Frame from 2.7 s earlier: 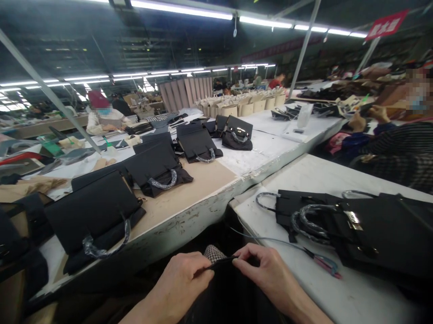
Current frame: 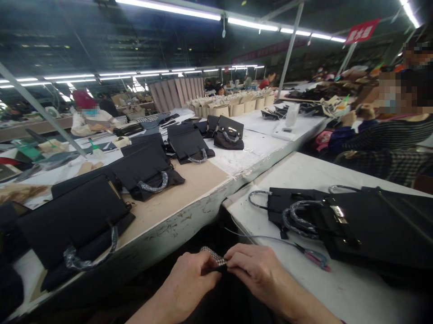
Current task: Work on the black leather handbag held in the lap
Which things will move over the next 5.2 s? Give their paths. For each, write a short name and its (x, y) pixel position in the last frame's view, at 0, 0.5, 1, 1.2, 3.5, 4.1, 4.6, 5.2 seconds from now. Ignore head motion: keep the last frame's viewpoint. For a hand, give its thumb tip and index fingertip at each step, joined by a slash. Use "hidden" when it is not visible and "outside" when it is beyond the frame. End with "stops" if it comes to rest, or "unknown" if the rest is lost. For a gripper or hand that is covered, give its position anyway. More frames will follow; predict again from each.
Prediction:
black leather handbag: (229, 300) (225, 303) (225, 305) (227, 303) outside outside outside outside
left hand: (218, 275)/(220, 277) (216, 276)/(219, 279) (216, 276)/(216, 281) (217, 277)/(219, 282) (256, 303)/(253, 302) (259, 292)/(257, 296) (254, 292)/(250, 297) (253, 319)/outside
right hand: (232, 265)/(228, 273) (231, 270)/(229, 275) (230, 277)/(230, 284) (231, 271)/(234, 279) outside outside outside outside

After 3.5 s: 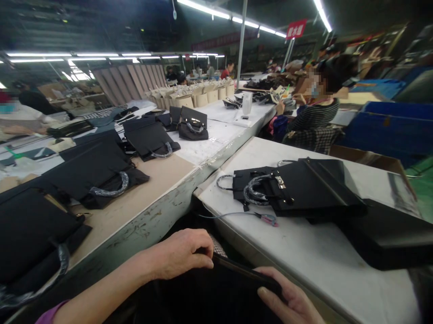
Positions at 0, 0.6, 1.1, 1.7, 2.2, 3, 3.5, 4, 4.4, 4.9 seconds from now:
black leather handbag: (206, 295) (225, 290) (224, 291) (228, 292) (231, 294) (233, 296) (228, 293) (223, 292) (222, 291) (226, 291)
left hand: (212, 264)/(210, 264) (215, 255)/(214, 259) (212, 257)/(208, 262) (209, 277)/(208, 282) (210, 289)/(212, 296) (207, 289)/(209, 293) (212, 268)/(211, 274) (211, 261)/(208, 267) (214, 257)/(210, 263) (214, 256)/(209, 261)
right hand: (260, 285)/(251, 275) (259, 276)/(252, 270) (259, 272)/(255, 281) (262, 279)/(259, 275) (261, 276)/(256, 275) (255, 280)/(256, 283) (255, 279)/(261, 287) (254, 271)/(260, 273) (253, 267)/(257, 271) (251, 284)/(247, 274)

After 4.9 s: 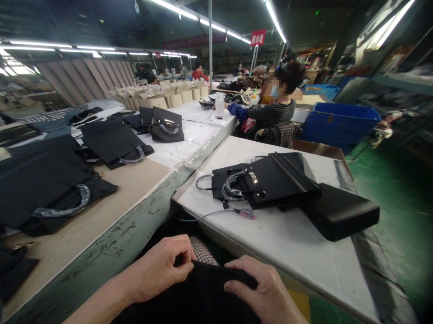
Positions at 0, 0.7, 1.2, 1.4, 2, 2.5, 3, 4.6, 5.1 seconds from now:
black leather handbag: (203, 297) (214, 308) (222, 309) (227, 308) (225, 303) (218, 300) (215, 298) (189, 294) (159, 299)
left hand: (189, 263)/(183, 270) (222, 292)/(224, 305) (220, 301)/(218, 310) (221, 304)/(220, 312) (213, 287)/(213, 293) (214, 279)/(207, 282) (211, 270)/(203, 276) (188, 264)/(181, 269) (168, 275)/(164, 263)
right hand: (228, 282)/(224, 273) (236, 284)/(234, 274) (235, 284)/(238, 279) (236, 283)/(241, 280) (241, 281)/(244, 287) (237, 270)/(240, 281) (236, 270)/(240, 279) (227, 272)/(220, 284) (197, 266)/(193, 274)

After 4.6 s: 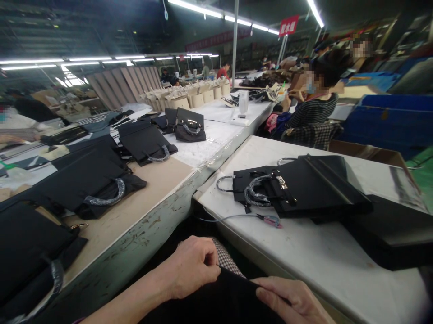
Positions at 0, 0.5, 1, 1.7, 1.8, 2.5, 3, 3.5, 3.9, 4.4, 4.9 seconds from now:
black leather handbag: (216, 302) (187, 300) (181, 302) (187, 301) (187, 302) (173, 312) (175, 320) outside (197, 314) (203, 306) (191, 305)
left hand: (215, 269)/(208, 274) (196, 278)/(192, 265) (184, 276)/(193, 271) (190, 276)/(198, 275) (191, 277)/(204, 278) (188, 280)/(204, 284) outside/(158, 295) outside/(174, 312) (161, 316)/(185, 291) (178, 286)/(187, 290) (174, 281)/(180, 288)
right hand: (258, 287)/(249, 298) (224, 273)/(219, 280) (217, 281)/(215, 296) (220, 277)/(216, 295) (219, 280)/(206, 288) (201, 289)/(196, 292) (199, 281)/(189, 288) (206, 287)/(193, 300) (209, 275)/(198, 288) (212, 277)/(212, 284) (203, 272)/(205, 282)

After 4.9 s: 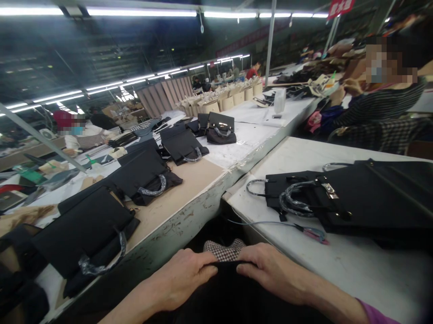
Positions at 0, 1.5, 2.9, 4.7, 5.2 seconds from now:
black leather handbag: (230, 295) (240, 297) outside (212, 298) (206, 303)
left hand: (215, 270)/(219, 278) (216, 269)/(205, 286) (197, 270)/(193, 284) (166, 319)/outside outside/(162, 316)
right hand: (240, 268)/(242, 279) (248, 266)/(266, 282) (240, 263)/(243, 274) (238, 261)/(224, 243) (189, 282)/(181, 286)

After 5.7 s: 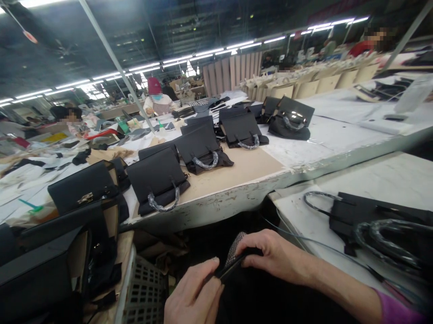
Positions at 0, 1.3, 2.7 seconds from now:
black leather handbag: (264, 295) (265, 301) (286, 300)
left hand: (213, 282)/(223, 281) (219, 282)/(216, 304) unknown
right hand: (244, 264)/(235, 263) (239, 274)/(235, 271) (245, 262)/(236, 268)

